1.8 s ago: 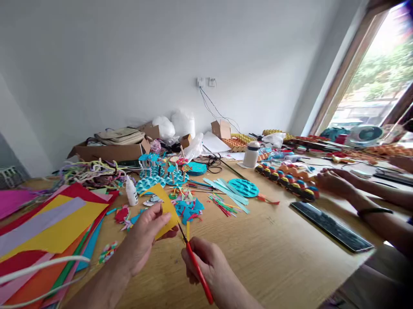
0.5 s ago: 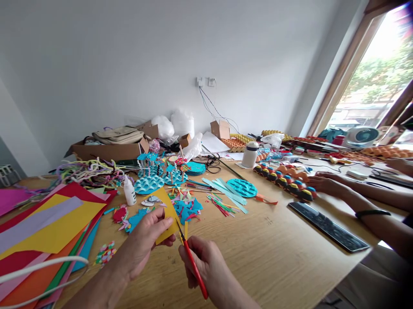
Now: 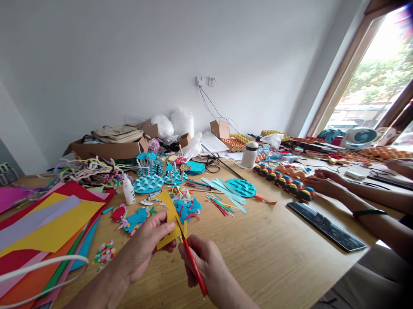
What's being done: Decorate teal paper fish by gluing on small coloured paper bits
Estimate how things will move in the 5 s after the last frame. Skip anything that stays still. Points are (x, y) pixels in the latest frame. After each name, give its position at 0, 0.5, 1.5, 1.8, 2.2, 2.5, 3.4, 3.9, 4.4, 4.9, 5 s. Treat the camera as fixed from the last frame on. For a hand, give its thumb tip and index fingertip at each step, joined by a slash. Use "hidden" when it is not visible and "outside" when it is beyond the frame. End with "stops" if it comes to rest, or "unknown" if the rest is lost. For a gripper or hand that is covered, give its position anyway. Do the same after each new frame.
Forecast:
notched yellow paper piece: (168, 219) (168, 220) (168, 220) (170, 221) (171, 223) (171, 224) (172, 226) (172, 231) stops
left hand: (178, 223)/(183, 220) (176, 220)/(173, 228) (178, 220)/(172, 229) (180, 224)/(178, 230) (180, 223)/(176, 232) (180, 224)/(179, 230) (176, 218)/(174, 227) (180, 225)/(177, 235) (181, 226)/(183, 232) stops
right hand: (177, 240)/(181, 261) (177, 245)/(180, 264) (183, 250)/(187, 270) (182, 245)/(183, 264) (180, 243)/(183, 261) (179, 242)/(183, 258) (180, 243)/(183, 260) (178, 240)/(181, 258) stops

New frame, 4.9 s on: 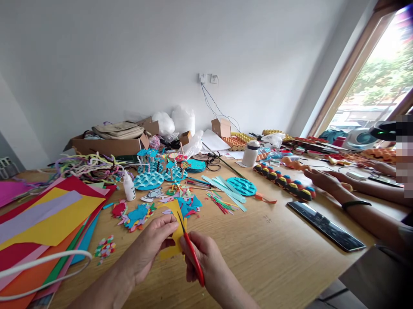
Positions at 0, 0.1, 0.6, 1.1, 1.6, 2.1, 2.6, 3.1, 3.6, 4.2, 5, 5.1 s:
red-handled scissors: (190, 245) (190, 246) (189, 247) (190, 246) (190, 247) (194, 240) (184, 213) (195, 244) (187, 248) stops
notched yellow paper piece: (174, 228) (174, 228) (175, 230) (177, 239) (176, 244) (174, 234) (169, 209) (158, 203) (164, 209) (165, 212) (166, 216) (166, 216)
left hand: (182, 222)/(181, 230) (182, 221)/(182, 229) (180, 217)/(179, 223) (182, 220)/(183, 227) (185, 226)/(185, 233) (177, 217)/(175, 224) (176, 211)/(175, 212) (165, 203)/(164, 203) (171, 210)/(172, 208) (173, 212)/(175, 208) (175, 215)/(181, 212) (175, 214)/(181, 211)
right hand: (179, 234)/(180, 254) (179, 233)/(181, 254) (179, 235)/(183, 255) (181, 234)/(183, 255) (182, 232)/(183, 254) (181, 236)/(187, 241) (174, 218)/(179, 213) (186, 237)/(193, 248) (177, 237)/(181, 251) (178, 237)/(182, 252) (174, 233)/(177, 252) (174, 234)/(179, 253)

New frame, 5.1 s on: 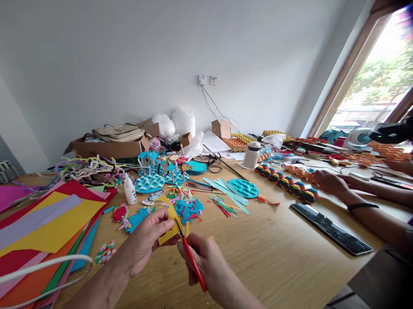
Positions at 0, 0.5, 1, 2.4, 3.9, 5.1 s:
red-handled scissors: (190, 253) (190, 252) (191, 253) (190, 230) (203, 211) (196, 221)
notched yellow paper piece: (168, 221) (172, 233) (174, 239) (164, 295) stops
left hand: (178, 219)/(184, 215) (179, 225)/(186, 223) (183, 229)/(187, 231) (150, 250)/(155, 255) (183, 215)/(177, 220) (182, 223)/(178, 227)
right hand: (177, 240)/(183, 260) (179, 240)/(178, 259) (179, 239)/(179, 260) (189, 232)/(192, 232) (188, 210)/(196, 209) (189, 222)/(195, 223)

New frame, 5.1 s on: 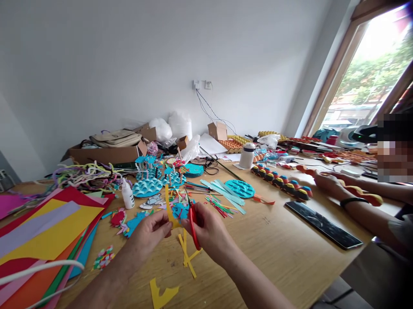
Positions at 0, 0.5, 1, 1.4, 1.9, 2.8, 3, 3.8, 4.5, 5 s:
red-handled scissors: (192, 221) (190, 257) (186, 257) (183, 256) (185, 254) (184, 254) (185, 254) (185, 252) (185, 254) (181, 256)
trimmed yellow paper strip: (168, 206) (162, 201) (163, 202) (163, 202) (164, 204) (165, 208) (164, 208) (166, 211) (165, 215) (154, 219)
left hand: (178, 224)/(175, 228) (173, 217)/(174, 222) (177, 218)/(179, 219) (176, 218)/(179, 219) (174, 218)/(176, 223) (174, 221)/(177, 226) (173, 222)/(176, 226) (175, 223)/(179, 226) (173, 225)/(175, 229) (162, 225)/(160, 230)
right hand: (185, 223)/(191, 224) (180, 248)/(189, 258) (178, 244)/(184, 254) (177, 243)/(185, 255) (179, 245)/(187, 257) (180, 244)/(187, 257) (180, 244)/(186, 256) (181, 244)/(186, 254) (181, 248)/(186, 257) (175, 249)/(182, 263)

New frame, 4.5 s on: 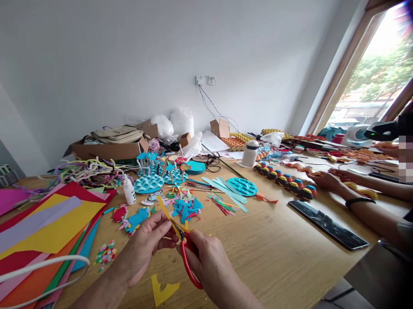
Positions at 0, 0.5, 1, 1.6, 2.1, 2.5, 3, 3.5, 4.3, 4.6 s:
red-handled scissors: (187, 252) (182, 256) (213, 236) (241, 251) (250, 243) stops
notched yellow paper piece: (163, 291) (163, 291) (163, 291) (163, 291) (163, 291) (163, 291) (163, 291) (160, 292) (172, 227) (177, 216)
trimmed yellow paper strip: (166, 212) (155, 215) (159, 231) (174, 249) (182, 254) (173, 246) hidden hidden hidden hidden
left hand: (174, 222)/(176, 226) (164, 222)/(162, 227) (165, 236)/(158, 238) (180, 249)/(178, 250) (180, 261)/(188, 256) (170, 250)/(173, 246) (166, 248)/(168, 252) (163, 251)/(167, 257) (174, 228)/(175, 228) (185, 219)/(179, 221)
right hand: (183, 244)/(187, 254) (176, 245)/(183, 260) (210, 224)/(216, 232) (243, 248)/(245, 252) (200, 239)/(191, 225) (195, 230)/(191, 226) (173, 262)/(172, 258) (171, 293)/(169, 292) (178, 234)/(176, 229) (181, 226)/(179, 223)

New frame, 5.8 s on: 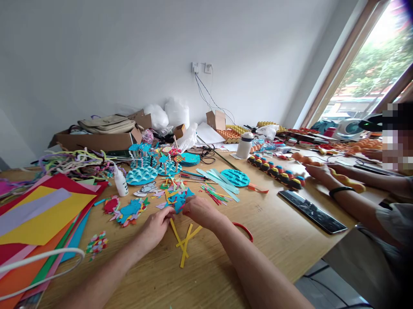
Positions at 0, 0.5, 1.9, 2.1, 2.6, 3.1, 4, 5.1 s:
red-handled scissors: (241, 230) (241, 230) (228, 225) (221, 198) (178, 145) (177, 147) (176, 149) (183, 163)
trimmed yellow paper strip: (171, 204) (193, 181) (153, 171) (161, 173) (158, 172) (164, 173) (163, 164) (153, 162)
left hand: (169, 219)/(179, 214) (175, 221)/(181, 220) (171, 174)/(167, 177) (178, 176)/(173, 178) (172, 176)/(168, 179) (174, 176)/(171, 180) (174, 169)/(172, 173) (168, 167)/(167, 171)
right hand: (187, 213)/(186, 217) (201, 186)/(197, 190) (236, 229)/(234, 232) (220, 214)/(220, 213) (170, 176)/(179, 174) unknown

